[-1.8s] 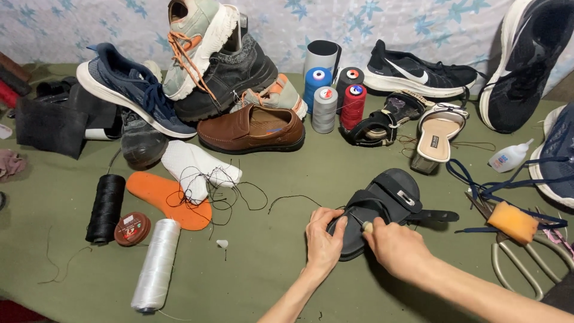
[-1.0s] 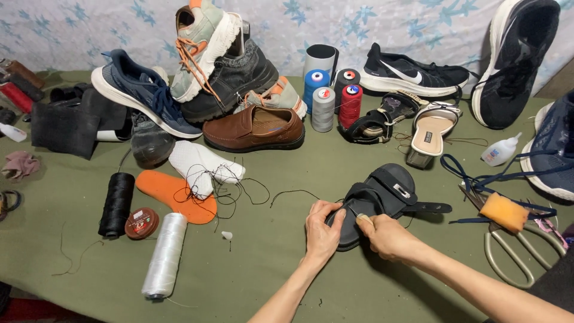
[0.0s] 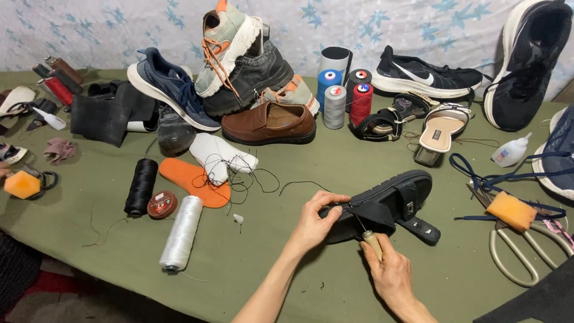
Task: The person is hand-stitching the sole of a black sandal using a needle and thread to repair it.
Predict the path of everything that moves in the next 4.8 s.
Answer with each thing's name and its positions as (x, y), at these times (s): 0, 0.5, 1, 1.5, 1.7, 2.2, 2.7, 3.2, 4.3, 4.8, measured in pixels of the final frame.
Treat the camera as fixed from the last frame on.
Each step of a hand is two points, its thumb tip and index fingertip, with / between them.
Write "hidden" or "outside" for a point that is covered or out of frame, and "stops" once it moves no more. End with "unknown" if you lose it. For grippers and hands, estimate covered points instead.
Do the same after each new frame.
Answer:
black strap sandal: (378, 206) (371, 206) (370, 205) (370, 204) (370, 203) (368, 203) (370, 198) stops
wooden-handled stitching awl: (370, 237) (369, 237) (368, 236) (366, 234) (367, 234) (365, 231) (358, 226) (351, 210) (349, 203) (355, 220)
left hand: (338, 209)/(349, 201) (341, 207)/(344, 203) (343, 190)/(343, 195) (328, 196)/(341, 200) (342, 204)/(343, 200) (344, 208)/(351, 198) (345, 206)/(341, 200) (336, 196)/(337, 193) (333, 194)/(336, 190) (332, 202)/(338, 200)
right hand: (365, 247)/(371, 243) (373, 239)/(369, 257) (372, 234)/(367, 261) (364, 242)/(363, 247) (365, 241)/(363, 244) (366, 235)/(361, 246) (358, 228)/(349, 241) (352, 210)/(361, 233) (351, 212)/(363, 211) (350, 232)/(356, 227)

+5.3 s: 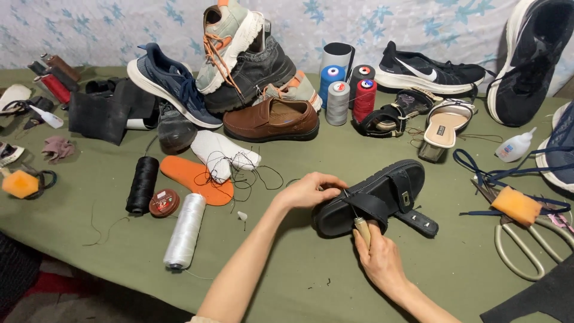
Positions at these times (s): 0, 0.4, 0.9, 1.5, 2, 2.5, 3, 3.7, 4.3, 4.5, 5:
black strap sandal: (370, 198) (370, 195) (374, 191) (370, 193) (368, 194) (368, 192) (369, 194) (371, 191) (361, 184) (362, 188) (364, 188)
wooden-handled stitching awl: (361, 224) (359, 223) (367, 219) (367, 220) (366, 221) (365, 222) (366, 221) (364, 219) (346, 205) stops
black stitching thread: (299, 179) (336, 187) (351, 186) (344, 189) (339, 188) (355, 187) (341, 190) (309, 181) (299, 181) stops
left hand: (337, 192)/(346, 189) (337, 181)/(338, 186) (349, 182)/(347, 188) (336, 189)/(341, 195) (335, 187)/(338, 193) (339, 188)/(344, 190) (340, 192)/(338, 194) (336, 199)/(341, 192) (336, 203)/(326, 181) (335, 198)/(328, 181) (335, 198)/(329, 180)
right hand: (357, 235)/(364, 234) (353, 234)/(363, 235) (368, 229)/(371, 225) (368, 230)/(372, 224) (367, 231)/(371, 226) (365, 232)/(369, 228) (367, 231)/(371, 229) (365, 230)/(369, 226) (343, 213)/(341, 222) (340, 213)/(345, 225) (344, 216)/(345, 233)

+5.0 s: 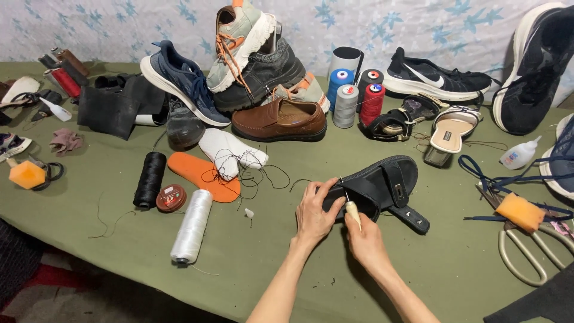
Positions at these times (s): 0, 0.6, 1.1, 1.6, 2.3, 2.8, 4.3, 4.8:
black strap sandal: (370, 188) (371, 188) (370, 188) (372, 189) (373, 190) (374, 191) (390, 197) (387, 194)
wooden-handled stitching awl: (351, 207) (352, 209) (349, 206) (354, 211) (355, 212) (356, 215) (374, 242) (372, 232)
left hand: (341, 198)/(335, 180) (342, 196)/(337, 180) (341, 195)/(336, 179) (343, 196)/(337, 180) (344, 197)/(338, 180) (345, 195)/(338, 176) (354, 212)/(345, 209) (358, 202)/(345, 195)
right hand: (349, 216)/(349, 232) (349, 221)/(355, 231) (354, 212)/(345, 218) (351, 227)/(358, 232) (351, 227)/(359, 237) (352, 229)/(362, 239) (372, 254)/(377, 247) (370, 247)/(371, 245)

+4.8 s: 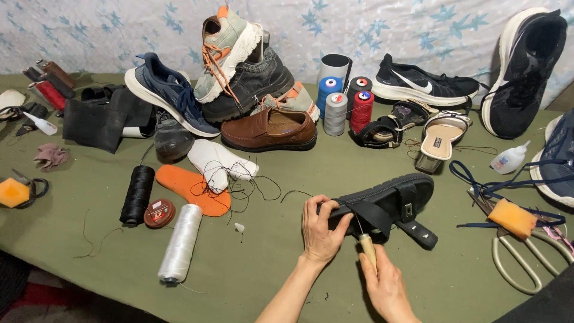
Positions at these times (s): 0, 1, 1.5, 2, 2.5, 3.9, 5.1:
black strap sandal: (378, 204) (374, 201) (371, 201) (371, 201) (343, 177) (350, 175) (361, 182)
wooden-handled stitching awl: (366, 241) (368, 219) (361, 220) (365, 222) (395, 248) (393, 239) (393, 239)
black stitching thread: (300, 192) (296, 193) (293, 193) (291, 193) (361, 195) (356, 195) (361, 193)
left hand: (349, 213)/(336, 206) (348, 199)/(325, 199) (346, 196)/(324, 197) (345, 197)/(324, 196) (312, 178)/(301, 187) (334, 186)/(318, 186) (344, 198)/(328, 193)
right hand: (364, 257)/(365, 255) (366, 237)/(381, 242) (366, 228)/(359, 237) (368, 229)/(363, 242) (393, 258)/(385, 272) (358, 193)/(360, 191) (365, 198)/(366, 193)

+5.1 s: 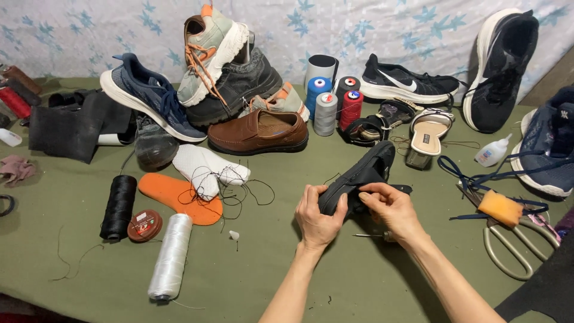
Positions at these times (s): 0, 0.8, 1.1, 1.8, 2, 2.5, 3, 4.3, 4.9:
black strap sandal: (360, 179) (357, 189) (360, 189) (340, 192) (338, 191) (334, 192) (335, 191) (327, 195) (328, 188)
black stitching thread: (359, 191) (336, 194) (341, 185) (306, 185) (302, 187) (297, 188) (297, 188) (293, 191) (295, 193)
left hand: (343, 197)/(326, 192) (333, 189)/(331, 191) (335, 177)/(331, 179) (295, 171)/(296, 173) (292, 179)/(292, 177) (279, 179)/(283, 175) (279, 180)/(282, 176) (273, 177)/(277, 170) (272, 190)/(276, 177)
right hand: (363, 196)/(363, 190) (361, 210)/(360, 209) (362, 211)/(362, 210) (354, 201)/(347, 198) (332, 201)/(331, 194) (338, 201)/(335, 195) (341, 198)/(336, 200) (336, 204)/(335, 205) (340, 196)/(341, 200)

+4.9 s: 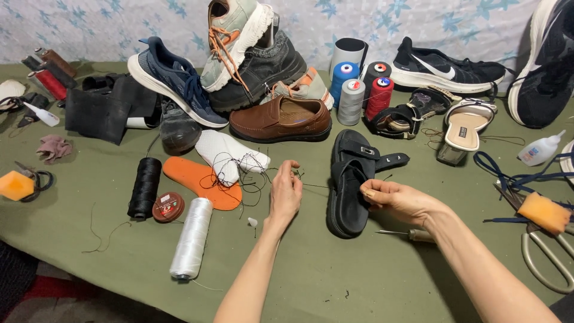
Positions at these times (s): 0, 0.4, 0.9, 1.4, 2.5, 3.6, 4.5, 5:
black strap sandal: (352, 183) (347, 187) (346, 176) (352, 173) (362, 175) (355, 175) stops
black stitching thread: (316, 186) (311, 185) (353, 182) (360, 202) (349, 201) (343, 203) (367, 230) (350, 248)
left hand: (292, 181)/(296, 168) (287, 174)/(292, 162) (318, 179)/(308, 176) (325, 182)/(315, 175) (342, 195)/(322, 176) (333, 185)/(318, 174) (324, 180)/(316, 178) (329, 182)/(318, 175)
right hand: (364, 193)/(364, 197) (352, 190)/(351, 200) (354, 184)/(365, 188) (345, 230)/(371, 239) (357, 212)/(348, 198) (348, 206)/(345, 205) (364, 260)/(378, 268) (350, 183)/(354, 168)

